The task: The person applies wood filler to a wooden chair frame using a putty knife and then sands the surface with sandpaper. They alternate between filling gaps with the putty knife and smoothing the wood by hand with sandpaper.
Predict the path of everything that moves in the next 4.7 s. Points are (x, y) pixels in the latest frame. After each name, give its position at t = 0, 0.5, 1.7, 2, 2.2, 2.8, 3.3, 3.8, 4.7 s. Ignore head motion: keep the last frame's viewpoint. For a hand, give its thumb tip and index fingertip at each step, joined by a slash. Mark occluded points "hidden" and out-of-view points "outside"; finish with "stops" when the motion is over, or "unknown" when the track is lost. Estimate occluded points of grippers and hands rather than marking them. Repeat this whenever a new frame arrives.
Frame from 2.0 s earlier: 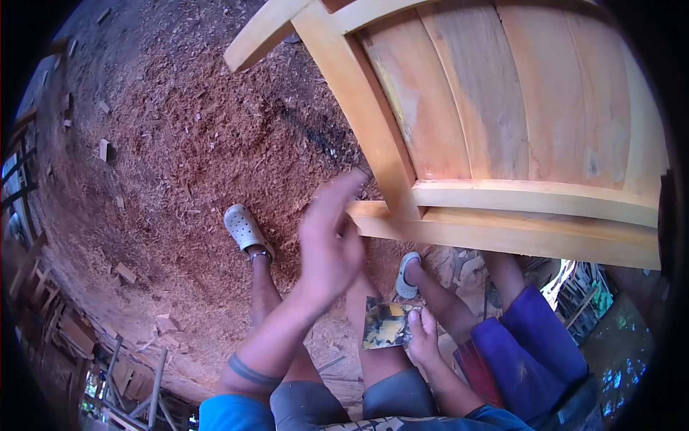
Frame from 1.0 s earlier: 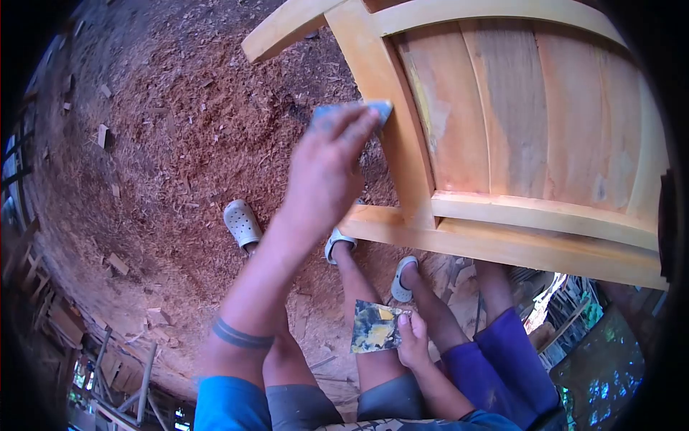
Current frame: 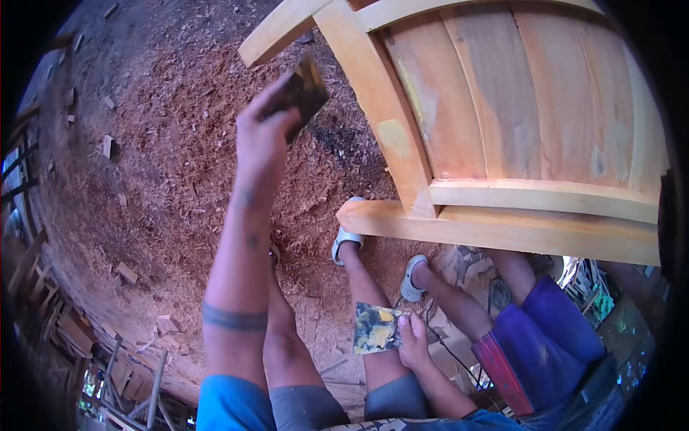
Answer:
metal putty scraper blade: (296, 97) (339, 135) (326, 253) (338, 271) (358, 162) (404, 198) (411, 252) (410, 198) (416, 197)
metal plate smeared with yellow filler: (379, 329) (386, 324) (383, 267) (414, 256) (432, 276) (433, 301) (441, 306) (437, 310) (437, 314)
left hand: (294, 113)/(294, 78) (327, 155)/(329, 123) (301, 289)/(330, 258) (329, 311)/(375, 290) (320, 204)/(363, 160) (383, 231)/(419, 190) (407, 279)/(430, 253) (384, 225)/(423, 189) (401, 230)/(433, 195)
right hand: (402, 316)/(391, 318) (409, 313)/(398, 315) (429, 268)/(413, 256) (457, 265)/(441, 253) (467, 281)/(454, 273) (463, 303)/(455, 291) (469, 310)/(460, 300) (467, 310)/(456, 303) (465, 316)/(457, 306)

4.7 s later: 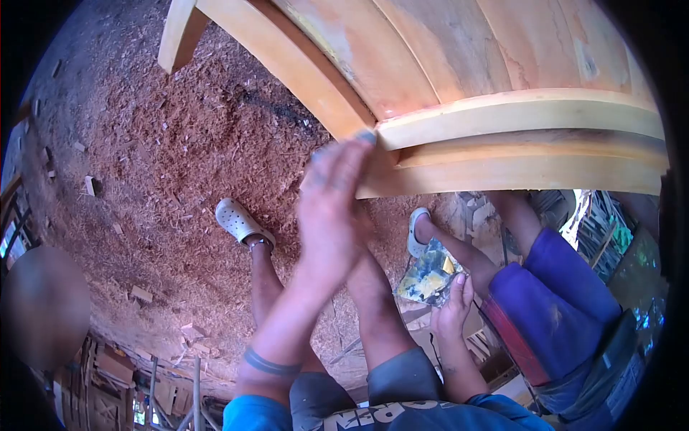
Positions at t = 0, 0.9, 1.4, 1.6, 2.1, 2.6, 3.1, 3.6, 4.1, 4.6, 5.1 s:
metal putty scraper blade: (350, 149) (278, 224) (303, 160) (326, 198) (347, 284) (379, 169) (380, 177) (354, 300) (326, 352) (249, 267) (315, 184)
metal plate smeared with yellow filler: (431, 276) (399, 265) (394, 278) (402, 274) (419, 264) (433, 272) (431, 269) (422, 248) (387, 256) (377, 272) (408, 275)
left hand: (345, 191)/(367, 141) (286, 246)/(297, 211) (301, 186)/(297, 152) (317, 218)/(327, 196) (336, 300)/(364, 275) (366, 192)/(371, 155) (372, 201)/(368, 166) (350, 330)/(345, 302) (299, 385)/(310, 360) (232, 297)/(240, 255) (295, 193)/(303, 149)
right hand: (463, 274)/(453, 263) (446, 264)/(430, 241) (430, 276)/(417, 258) (438, 275)/(426, 256) (469, 266)/(452, 247) (468, 276)/(454, 272) (467, 271)/(452, 263) (470, 255)/(449, 237) (430, 250)/(398, 234) (419, 261)/(386, 239) (455, 263)/(421, 243)

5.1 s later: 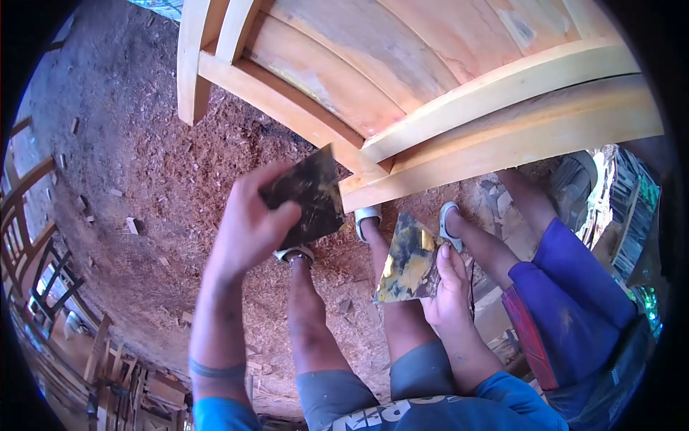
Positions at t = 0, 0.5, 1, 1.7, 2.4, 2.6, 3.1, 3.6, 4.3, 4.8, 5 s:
metal putty scraper blade: (308, 198) (321, 164) (326, 152) (327, 257) (194, 75) (287, 157) (358, 192) (254, 323) outside hidden hidden
metal plate smeared with yellow filler: (410, 262) (415, 279) (420, 274) (391, 253) (360, 302) (381, 300) (420, 294) (391, 365) outside hidden hidden
left hand: (293, 207)/(297, 174) (317, 153)/(322, 143) (329, 140)/(330, 128) (314, 293)/(336, 257) (204, 100)/(200, 66) (261, 166)/(283, 125) (374, 220)/(379, 187) (254, 331)/(251, 310) unknown
right hand: (449, 245)/(420, 233) (451, 263)/(432, 254) (456, 256)/(435, 251) (433, 241)/(411, 233) (402, 299)/(383, 282) (423, 300)/(405, 282) (459, 296)/(445, 274) (443, 358)/(419, 341) outside unknown

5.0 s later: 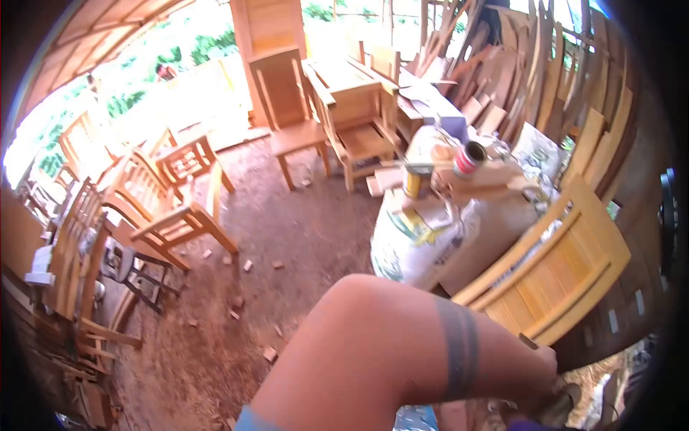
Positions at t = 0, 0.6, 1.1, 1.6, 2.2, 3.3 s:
metal plate smeared with yellow filler: (464, 372) (468, 298) (452, 276) (436, 254) hidden (266, 177)
right hand: (471, 358)/(462, 350) (477, 303)/(467, 296) (470, 287)/(462, 281) (452, 253)/(442, 250) (457, 269)/(445, 265) (276, 166)/(273, 171)

